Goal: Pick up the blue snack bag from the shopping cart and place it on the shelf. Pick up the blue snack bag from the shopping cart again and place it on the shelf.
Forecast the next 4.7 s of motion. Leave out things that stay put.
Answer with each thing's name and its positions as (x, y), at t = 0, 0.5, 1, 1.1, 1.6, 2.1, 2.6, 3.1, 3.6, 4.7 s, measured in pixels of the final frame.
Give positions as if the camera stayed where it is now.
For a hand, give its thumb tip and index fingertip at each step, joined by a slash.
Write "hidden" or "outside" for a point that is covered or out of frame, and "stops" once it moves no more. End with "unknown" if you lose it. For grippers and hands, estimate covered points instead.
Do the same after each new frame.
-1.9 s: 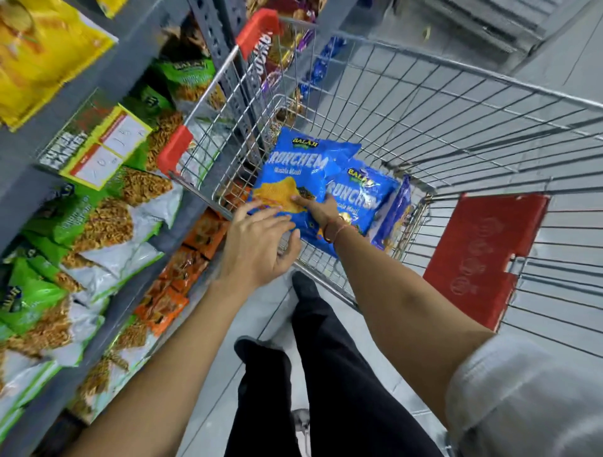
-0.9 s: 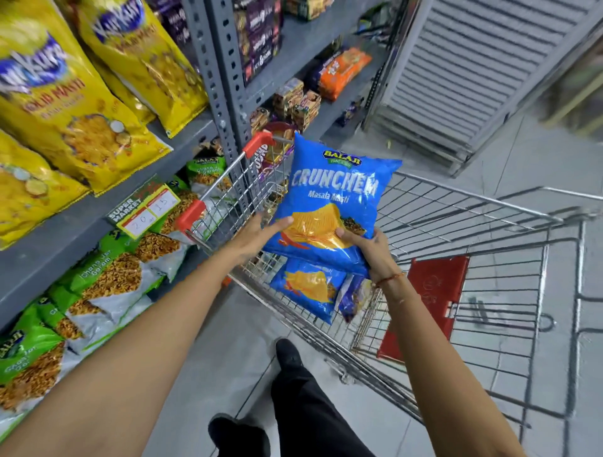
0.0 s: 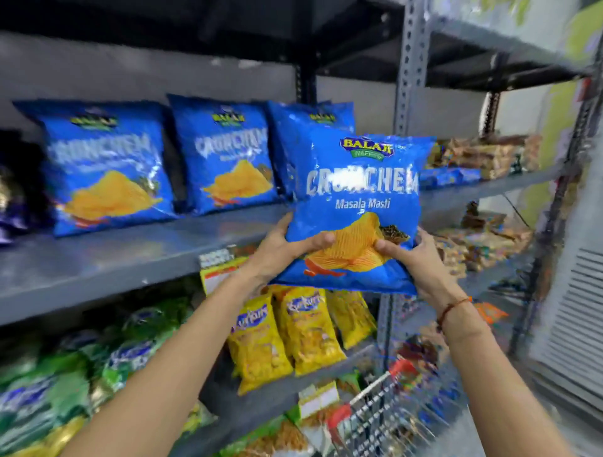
blue Crunchem snack bag: (353, 209) (248, 156) (234, 167) (234, 168) (246, 176) stops
blue Crunchem snack bag: outside outside outside outside outside outside outside outside (474, 378) (107, 161)
left hand: (337, 241)/(324, 219) (233, 175)/(219, 161) (224, 183)/(192, 175) (225, 179)/(180, 165) (362, 272)/(354, 254) outside outside outside (451, 400)/(435, 375) (74, 178)/(64, 171)
right hand: (379, 243)/(378, 225) (268, 180)/(277, 165) (254, 180)/(277, 170) (271, 178)/(290, 167) (400, 288)/(409, 287) outside outside outside (474, 403)/(485, 399) (105, 165)/(131, 156)

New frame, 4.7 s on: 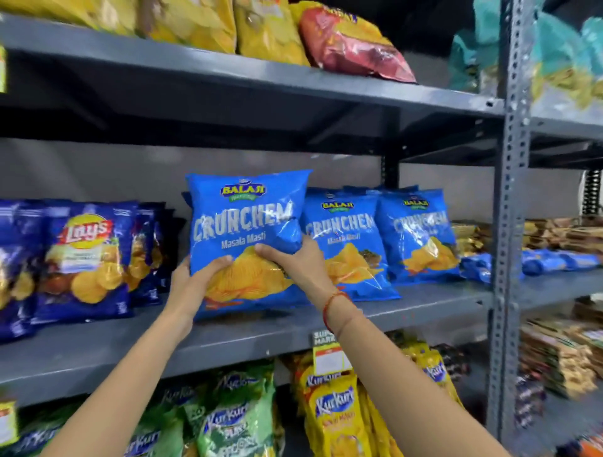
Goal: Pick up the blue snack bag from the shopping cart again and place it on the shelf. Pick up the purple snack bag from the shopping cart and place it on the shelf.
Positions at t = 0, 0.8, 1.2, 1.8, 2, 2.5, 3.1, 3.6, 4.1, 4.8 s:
blue Crunchem snack bag: (247, 241) (226, 259) stops
purple Lay's snack bag: outside outside outside outside outside outside outside (489, 379) (221, 259) (95, 262)
left hand: (229, 257)/(220, 249) (290, 280)/(274, 251) outside/(501, 454) outside outside outside outside (396, 417)/(387, 388) (106, 325)/(102, 307) (54, 364)/(40, 356)
right hand: (253, 248)/(269, 239) (318, 286)/(334, 264) outside outside outside outside outside (472, 414)/(488, 385) (189, 297)/(226, 261) (77, 266)/(116, 253)

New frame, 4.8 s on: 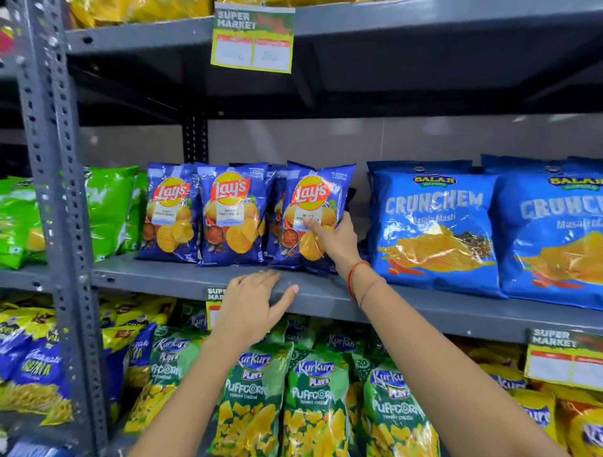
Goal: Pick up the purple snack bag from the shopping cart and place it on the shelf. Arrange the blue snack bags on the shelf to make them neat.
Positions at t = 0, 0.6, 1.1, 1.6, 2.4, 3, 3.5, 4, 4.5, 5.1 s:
blue Crunchem snack bag: (435, 231) (435, 231) (435, 231) (435, 231) (435, 231) (427, 230) (422, 216) (433, 219) stops
purple Lay's snack bag: (311, 217) (306, 220) (311, 222) (308, 223) (294, 219) stops
left hand: (297, 287)/(278, 280) (294, 282)/(276, 273) (292, 243)/(281, 222) (294, 255)/(278, 202) (300, 229)/(288, 187) (404, 196)/(374, 202) (410, 201)/(371, 193) (416, 200)/(372, 188) (579, 206)/(523, 191) (558, 195)/(511, 201)
right hand: (304, 217)/(324, 212) (296, 222)/(324, 219) (322, 214)/(353, 201) (312, 245)/(336, 197) (331, 216)/(367, 175) (453, 204)/(485, 207) (432, 214)/(448, 199) (466, 211)/(512, 192) outside outside

